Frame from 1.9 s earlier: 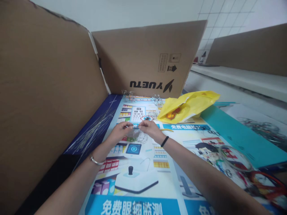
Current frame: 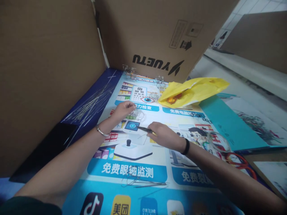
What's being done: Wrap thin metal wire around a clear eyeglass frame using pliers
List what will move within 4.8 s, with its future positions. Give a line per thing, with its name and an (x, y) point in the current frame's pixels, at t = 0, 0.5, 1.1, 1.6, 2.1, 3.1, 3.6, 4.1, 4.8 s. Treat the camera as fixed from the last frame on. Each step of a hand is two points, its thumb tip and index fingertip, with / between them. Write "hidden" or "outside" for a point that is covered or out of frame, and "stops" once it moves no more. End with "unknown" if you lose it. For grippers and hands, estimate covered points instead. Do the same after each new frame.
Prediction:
yellow-handled pliers: (149, 131) (144, 135) (161, 121) (163, 121) (159, 121) (150, 111) (150, 112) (152, 116) (146, 115)
short thin metal wire: hidden hidden hidden (154, 132) (148, 109) (140, 108) (140, 109) stops
left hand: (136, 108)/(136, 108) (136, 108)/(135, 108) (145, 119)/(145, 120) (147, 137)/(151, 137) (145, 109)/(147, 108) (138, 102)/(136, 103) (140, 102)/(136, 104) (143, 105)/(142, 106) (142, 104)/(139, 107)
right hand: (148, 134)/(149, 133) (150, 137)/(147, 138) (158, 123)/(159, 128) (160, 125)/(161, 128) (155, 122)/(155, 128) (153, 110)/(150, 108) (153, 112)/(150, 109) (149, 118)/(150, 118) (150, 114)/(147, 112)

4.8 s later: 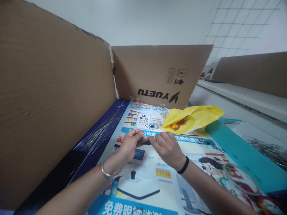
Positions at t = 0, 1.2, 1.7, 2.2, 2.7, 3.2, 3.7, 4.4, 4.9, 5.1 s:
yellow-handled pliers: (149, 142) (149, 143) (150, 144) (154, 146) (155, 141) (156, 141) (158, 139) (156, 140) stops
short thin metal wire: (144, 139) (144, 139) (144, 138) (144, 140) (144, 136) (145, 136) (137, 129) hidden hidden hidden
left hand: (145, 132)/(143, 134) (145, 133)/(143, 136) (144, 133)/(144, 133) (143, 136)/(146, 137) (144, 135)/(145, 134) (145, 135)/(144, 138) (137, 129)/(136, 134) (136, 134)/(135, 137) stops
right hand: (153, 142)/(151, 140) (153, 142)/(151, 141) (150, 147)/(153, 147) (152, 149)/(154, 148) (152, 143)/(152, 142) (152, 142)/(154, 143) (154, 139)/(155, 141) (152, 141)/(155, 143) stops

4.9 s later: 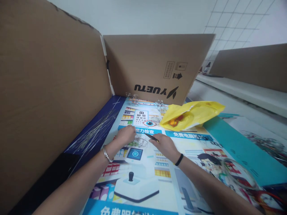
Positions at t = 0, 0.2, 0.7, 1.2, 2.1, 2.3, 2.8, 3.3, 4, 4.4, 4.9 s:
silver wire frame: (139, 142) (139, 141) (140, 143) (143, 145) (147, 148) (148, 149) (147, 148) (147, 147) (142, 153) (145, 154) (153, 153)
left hand: (133, 133)/(134, 135) (134, 134)/(134, 134) (133, 134)/(134, 136) (134, 136)/(135, 138) (143, 137)/(141, 137) (143, 136)/(141, 135) (140, 132)/(138, 133) (142, 134)/(140, 132) (145, 139)/(142, 134) (146, 138)/(143, 132) (148, 140)/(146, 142)
right hand: (150, 140)/(152, 141) (150, 140)/(152, 141) (150, 140)/(152, 141) (150, 140)/(152, 141) (152, 139)/(154, 140) (152, 139)/(153, 140) (153, 139)/(153, 140) (153, 139)/(153, 140) (147, 141)/(150, 146) (145, 144)/(150, 148) (150, 139)/(154, 144)

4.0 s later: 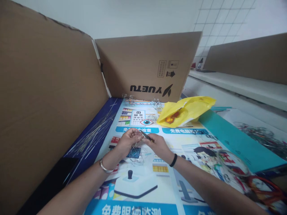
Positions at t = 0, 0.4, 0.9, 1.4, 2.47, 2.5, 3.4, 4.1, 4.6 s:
silver wire frame: (137, 150) (141, 151) (146, 150) (146, 151) (146, 151) (146, 151) (144, 146) (141, 144) (141, 142)
yellow-handled pliers: (150, 139) (148, 141) (151, 136) (150, 138) (148, 139) (148, 139) (153, 131) (148, 127) (150, 132)
left hand: (142, 137)/(139, 133) (142, 136)/(139, 131) (144, 138)/(143, 140) (145, 139)/(141, 141) (145, 139)/(142, 141) (145, 139)/(142, 141) (143, 140)/(140, 141) (139, 137)/(136, 139) (139, 136)/(137, 139)
right hand: (144, 139)/(147, 144) (142, 142)/(147, 146) (147, 137)/(151, 141) (146, 139)/(150, 143) (146, 141)/(149, 144) (146, 141)/(149, 144) (149, 133)/(152, 136) (147, 129)/(150, 129) (149, 134)/(153, 134)

